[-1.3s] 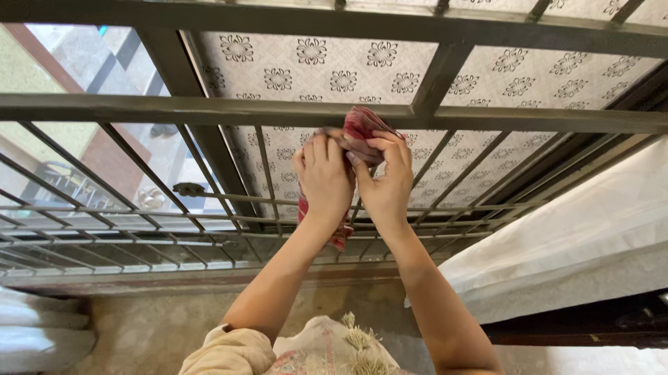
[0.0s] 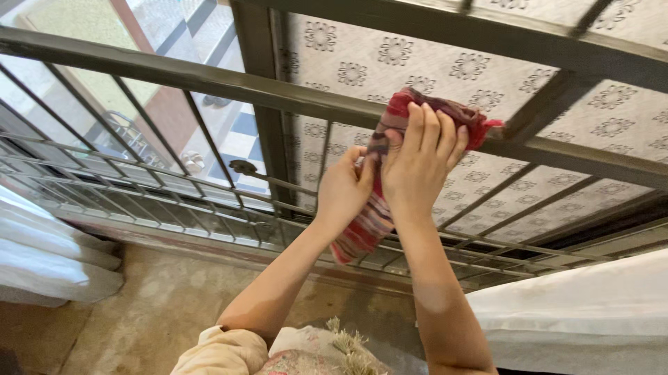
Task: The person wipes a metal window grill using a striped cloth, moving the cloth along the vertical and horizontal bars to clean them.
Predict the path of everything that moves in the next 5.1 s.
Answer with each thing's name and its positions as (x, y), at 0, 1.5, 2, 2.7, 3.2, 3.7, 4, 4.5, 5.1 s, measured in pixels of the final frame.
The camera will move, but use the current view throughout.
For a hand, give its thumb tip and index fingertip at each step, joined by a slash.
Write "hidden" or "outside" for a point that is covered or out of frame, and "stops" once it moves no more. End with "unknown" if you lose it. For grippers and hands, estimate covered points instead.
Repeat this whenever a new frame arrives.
red striped cloth: (395, 146) (312, 134) (304, 130) (268, 106) (243, 93) (261, 132) (275, 137) (250, 95) (191, 99)
left hand: (373, 159)/(370, 158) (321, 132)/(308, 97) (308, 127)/(307, 100) (267, 109)/(271, 82) (203, 90)/(183, 68) (205, 129)/(206, 127) (196, 148)/(196, 135) (148, 50)/(140, 25) (204, 67)/(208, 48)
right hand: (390, 127)/(414, 105) (366, 140)/(408, 127) (351, 134)/(381, 121) (294, 109)/(319, 95) (317, 78)/(297, 56) (355, 104)/(339, 79) (395, 114)/(375, 92) (390, 101)/(409, 101) (242, 77)/(243, 55)

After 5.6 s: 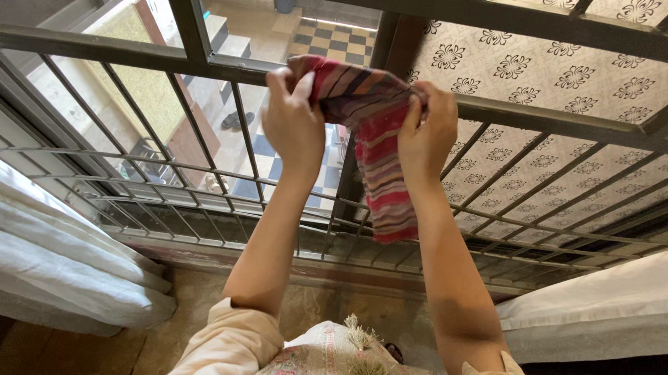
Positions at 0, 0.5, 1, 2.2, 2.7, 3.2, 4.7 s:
red striped cloth: (376, 125) (394, 115) (380, 104) (283, 84) (411, 121) (456, 128) (253, 79)
left hand: (310, 99)/(305, 71) (373, 99)/(370, 54) (359, 104)/(357, 76) (260, 84)/(250, 57) (398, 117)/(386, 84) (443, 129)/(448, 97) (246, 85)/(218, 54)
right hand: (416, 98)/(417, 85) (404, 103)/(431, 81) (371, 110)/(405, 86) (297, 94)/(296, 65) (431, 115)/(446, 101) (479, 128)/(493, 113) (251, 88)/(259, 58)

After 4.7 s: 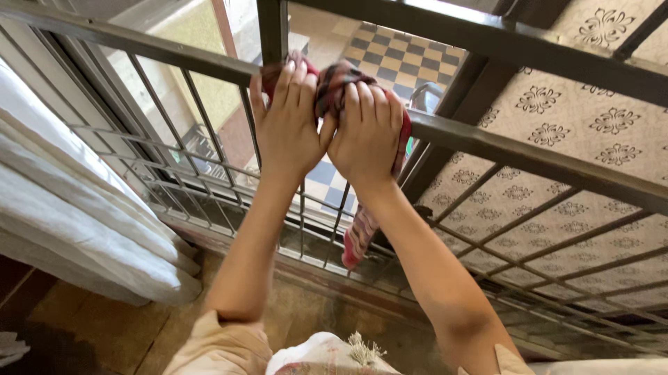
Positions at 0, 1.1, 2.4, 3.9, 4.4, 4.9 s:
red striped cloth: (339, 104) (392, 136) outside (629, 237) outside outside
left hand: (330, 109)/(309, 75) (393, 137)/(372, 99) outside (626, 238)/(659, 212) outside outside
right hand: (335, 114)/(351, 85) (398, 139)/(421, 115) outside (661, 253)/outside outside outside

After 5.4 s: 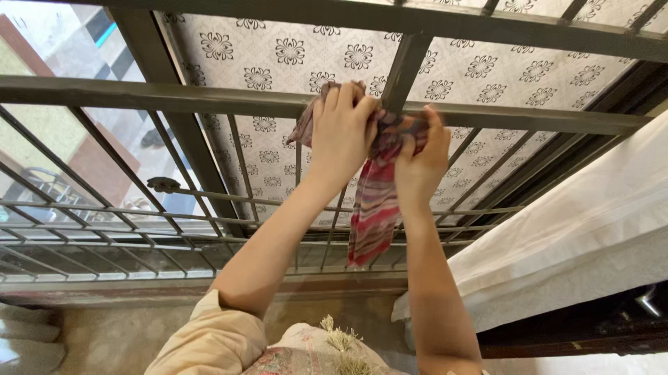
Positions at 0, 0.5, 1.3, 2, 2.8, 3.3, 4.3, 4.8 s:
red striped cloth: (379, 154) (377, 162) (384, 99) (379, 107) (366, 144) (355, 195) (408, 275) (473, 170)
left hand: (376, 120)/(374, 111) (365, 152)/(362, 134) (399, 66)/(373, 34) (383, 93)/(377, 61) (376, 160)/(369, 130) (361, 204)/(350, 183) (396, 236)/(398, 222) (433, 163)/(432, 147)
right hand: (411, 136)/(427, 111) (418, 147)/(429, 133) (413, 62)/(430, 54) (398, 83)/(415, 66) (381, 152)/(399, 141) (382, 188)/(384, 176) (458, 237)/(464, 227) (467, 138)/(522, 121)

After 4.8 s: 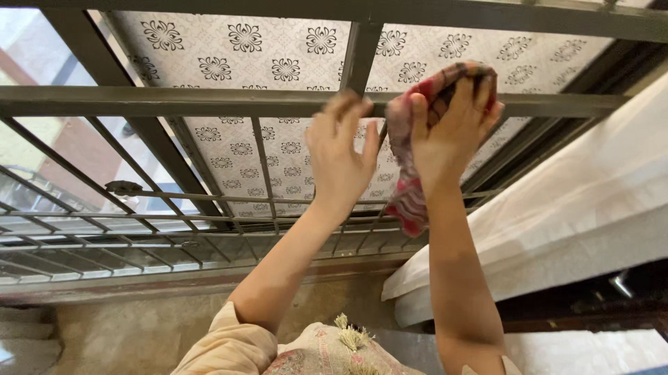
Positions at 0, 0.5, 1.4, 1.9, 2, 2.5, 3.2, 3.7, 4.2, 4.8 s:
red striped cloth: (423, 130) (412, 127) (399, 116) (404, 133) (410, 137) (454, 129) (376, 144) (333, 183) (339, 171) (318, 150)
left hand: (375, 124)/(372, 107) (346, 89)/(339, 63) (362, 82)/(354, 57) (359, 85)/(352, 56) (359, 88)/(350, 59) (335, 84)/(325, 60) (332, 84)/(321, 59) (327, 87)/(316, 60) (304, 166)/(299, 151) (320, 174)/(313, 161)
right hand: (413, 97)/(467, 76) (391, 106)/(402, 82) (375, 98)/(387, 83) (400, 101)/(416, 80) (409, 102)/(426, 80) (463, 92)/(481, 75) (379, 121)/(407, 99) (338, 151)/(339, 131) (348, 155)/(363, 127) (325, 104)/(334, 90)

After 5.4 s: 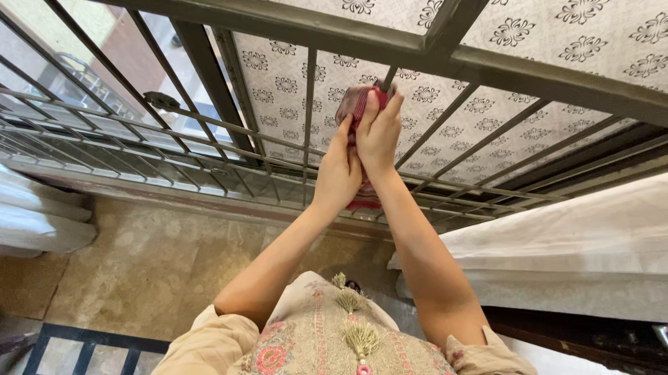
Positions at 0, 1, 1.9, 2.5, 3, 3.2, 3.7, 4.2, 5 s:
red striped cloth: (360, 125) (361, 178) (374, 184) (424, 194) (428, 164) (424, 164) (390, 190) (382, 186) (419, 228)
left hand: (352, 149)/(347, 116) (351, 185)/(351, 176) (366, 210)/(366, 209) (412, 196)/(418, 182) (419, 183)/(427, 153) (413, 179)/(419, 158) (384, 191)/(386, 178) (376, 197)/(378, 184) (378, 205)/(385, 195)
right hand: (373, 94)/(384, 84) (357, 167)/(373, 154) (371, 199)/(374, 181) (443, 179)/(457, 167) (464, 116)/(467, 106) (451, 127)/(457, 117) (396, 173)/(407, 165) (378, 185)/(390, 172) (448, 218)/(464, 199)

